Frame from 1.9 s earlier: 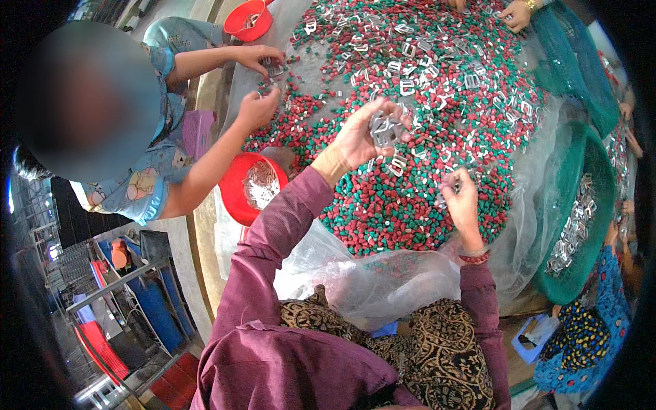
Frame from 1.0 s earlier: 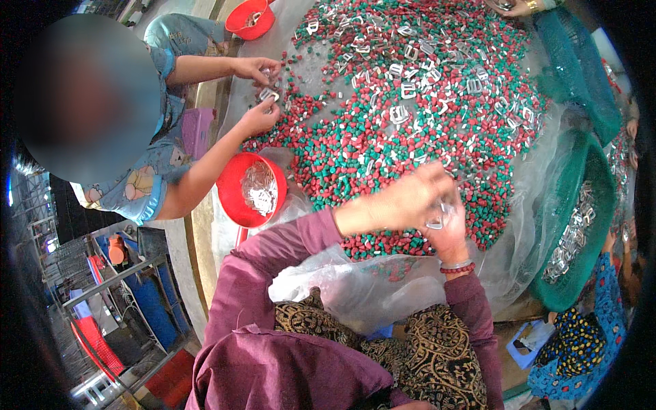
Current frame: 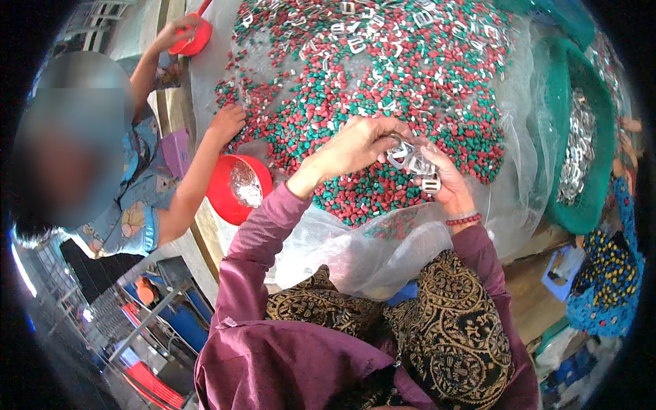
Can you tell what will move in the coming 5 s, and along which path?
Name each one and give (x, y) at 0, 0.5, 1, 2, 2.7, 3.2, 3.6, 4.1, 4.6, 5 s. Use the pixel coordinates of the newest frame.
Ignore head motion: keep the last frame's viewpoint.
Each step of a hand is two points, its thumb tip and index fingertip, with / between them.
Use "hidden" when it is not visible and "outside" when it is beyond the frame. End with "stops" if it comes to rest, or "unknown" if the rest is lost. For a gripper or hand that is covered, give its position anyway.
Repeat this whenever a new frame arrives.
bunch of silver metal buckles: (418, 166) (417, 168) (415, 169) (603, 163) hidden hidden hidden hidden hidden hidden
bunch of silver metal buckles: hidden hidden hidden hidden hidden hidden (461, 146) (487, 148) (484, 162) (441, 162)
left hand: (396, 142)/(407, 134) (394, 131)/(398, 122) (372, 115)/(378, 103) (374, 131)/(379, 120) (371, 56)/(373, 44) (360, 75)/(362, 59) (431, 95)/(429, 72) (362, 40)/(364, 38) (385, 40)/(373, 23) (340, 91)/(341, 79)
right hand: (424, 146)/(412, 139) (416, 137)/(406, 140) (411, 144)/(408, 148) (625, 173)/(623, 150) (588, 131)/(607, 121) (463, 130)/(454, 116) (470, 129)/(456, 129) (497, 128)/(485, 130) (487, 137)/(479, 140) (443, 139)/(428, 140)

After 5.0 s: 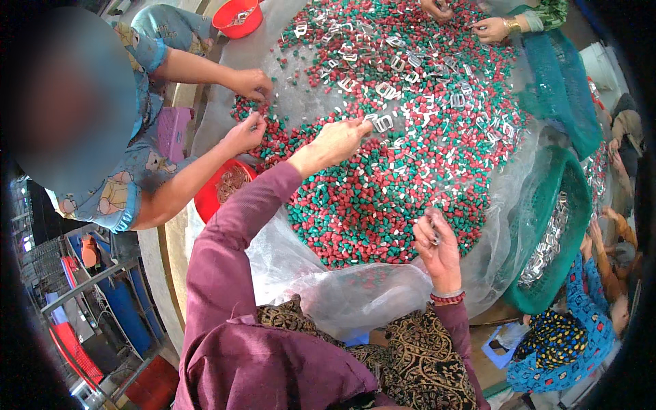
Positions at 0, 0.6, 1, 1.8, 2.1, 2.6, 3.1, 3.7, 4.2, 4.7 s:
bunch of silver metal buckles: (434, 234) (442, 239) (434, 244) (429, 252) (403, 264) (433, 259) (440, 249) (548, 278) hidden hidden
left hand: (361, 138)/(366, 128) (410, 150)/(419, 137) (392, 117)/(398, 111) (375, 106)/(374, 102) (374, 69)/(381, 67) (402, 112)/(395, 102) (443, 255)/(472, 238) (410, 192)/(428, 177) (385, 176)/(399, 175) (399, 184)/(421, 179)
right hand: (442, 215)/(428, 212) (452, 218)/(445, 222) (441, 226)/(427, 219) (436, 231)/(421, 225) (401, 253)/(386, 234) (443, 239)/(426, 219) (470, 225)/(451, 208) (549, 277)/(563, 282) (482, 142)/(505, 129) (464, 141)/(485, 120)

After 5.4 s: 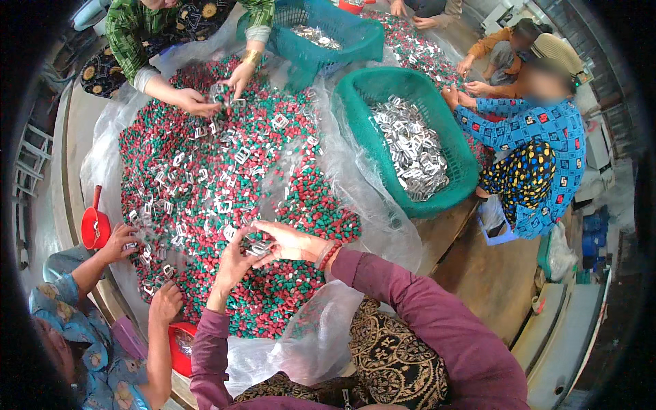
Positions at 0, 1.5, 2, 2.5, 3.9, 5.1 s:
bunch of silver metal buckles: (259, 247) (292, 239) (311, 236) (308, 239) (305, 252) (302, 218)
left hand: (259, 255)/(251, 229) (246, 254)/(251, 259) (284, 251)/(282, 245) (261, 247)/(265, 243) (227, 232)/(223, 220) (251, 240)/(245, 231)
right hand: (254, 227)/(246, 232) (292, 239)/(289, 230) (307, 230)/(301, 225) (313, 224)/(296, 214) (292, 245)/(280, 234) (297, 217)/(298, 210)

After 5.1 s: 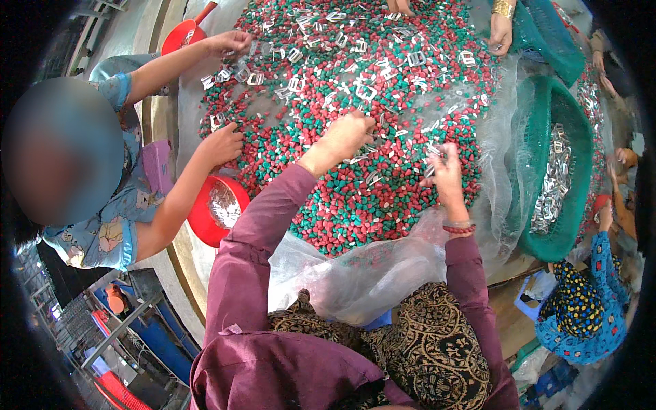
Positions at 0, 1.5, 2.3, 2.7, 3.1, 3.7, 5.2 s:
bunch of silver metal buckles: (435, 159) (416, 190) (427, 187) (431, 186) (455, 184) hidden hidden
handful of small metal pieces: hidden hidden hidden hidden hidden (359, 152) (331, 148)
left hand: (370, 141)/(369, 128) (351, 121)/(362, 108) (425, 220)/(434, 207) (364, 167)/(364, 150) (354, 151)/(362, 142) (370, 124)/(372, 136) (339, 121)/(341, 135)
right hand: (431, 154)/(435, 149) (417, 192)/(407, 155) (415, 181)/(408, 170) (453, 171)/(436, 161) (475, 170)/(463, 157) (574, 210)/(585, 202) (392, 147)/(393, 144)

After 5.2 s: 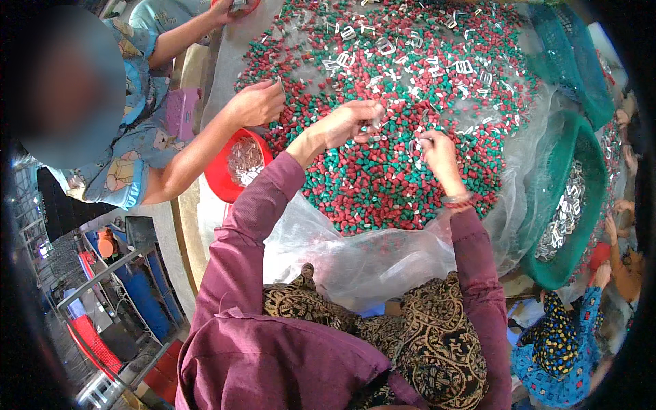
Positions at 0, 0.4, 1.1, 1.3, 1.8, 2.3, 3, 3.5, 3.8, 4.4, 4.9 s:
handful of small metal pieces: (367, 127) (349, 81) (361, 107) (364, 114) (374, 116) (385, 119) (371, 114) hidden hidden hidden (367, 120)
small bunch of metal pins: (422, 145) (418, 160) (422, 136) (423, 130) (452, 176) (472, 186) hidden hidden hidden hidden hidden
left hand: (380, 103)/(379, 117) (359, 61)/(370, 72) (383, 78)/(376, 81) (382, 104)/(385, 113) (389, 117)/(384, 113) (404, 100)/(403, 129) (376, 103)/(373, 108) (381, 103)/(378, 97) (383, 106)/(381, 105) (427, 109)/(426, 105) (371, 106)/(380, 115)
right hand: (421, 140)/(422, 138) (407, 161)/(409, 159) (426, 114)/(428, 105) (422, 133)/(427, 130) (453, 166)/(452, 171) (483, 175)/(477, 180) (463, 140)/(464, 137) (458, 144)/(465, 142) (456, 142)/(461, 141) (459, 142)/(453, 141) (441, 139)/(440, 131)

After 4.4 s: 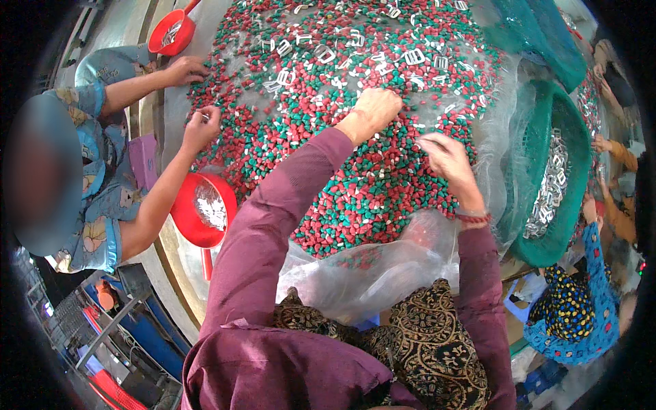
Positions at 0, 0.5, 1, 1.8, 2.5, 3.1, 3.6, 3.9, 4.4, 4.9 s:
handful of small metal pieces: hidden (316, 142) (361, 146) hidden hidden (355, 212) (330, 211) (242, 237) hidden hidden
small bunch of metal pins: hidden hidden (423, 137) (428, 191) hidden hidden hidden hidden hidden hidden
left hand: (388, 111)/(387, 106) (317, 126)/(329, 133) (389, 131)/(382, 144) (366, 157)/(364, 147) (305, 140)/(300, 135) (369, 170)/(389, 194) (347, 187)/(334, 205) (221, 215)/(240, 215) (213, 214)/(198, 198) (205, 207)/(196, 185)
right hand: (425, 142)/(419, 142) (408, 140)/(406, 131) (420, 140)/(421, 140) (427, 162)/(416, 156) (368, 206)/(345, 193) (347, 223)/(347, 201) (406, 194)/(395, 183) (403, 187)/(394, 176) (451, 136)/(454, 120) (338, 199)/(330, 178)

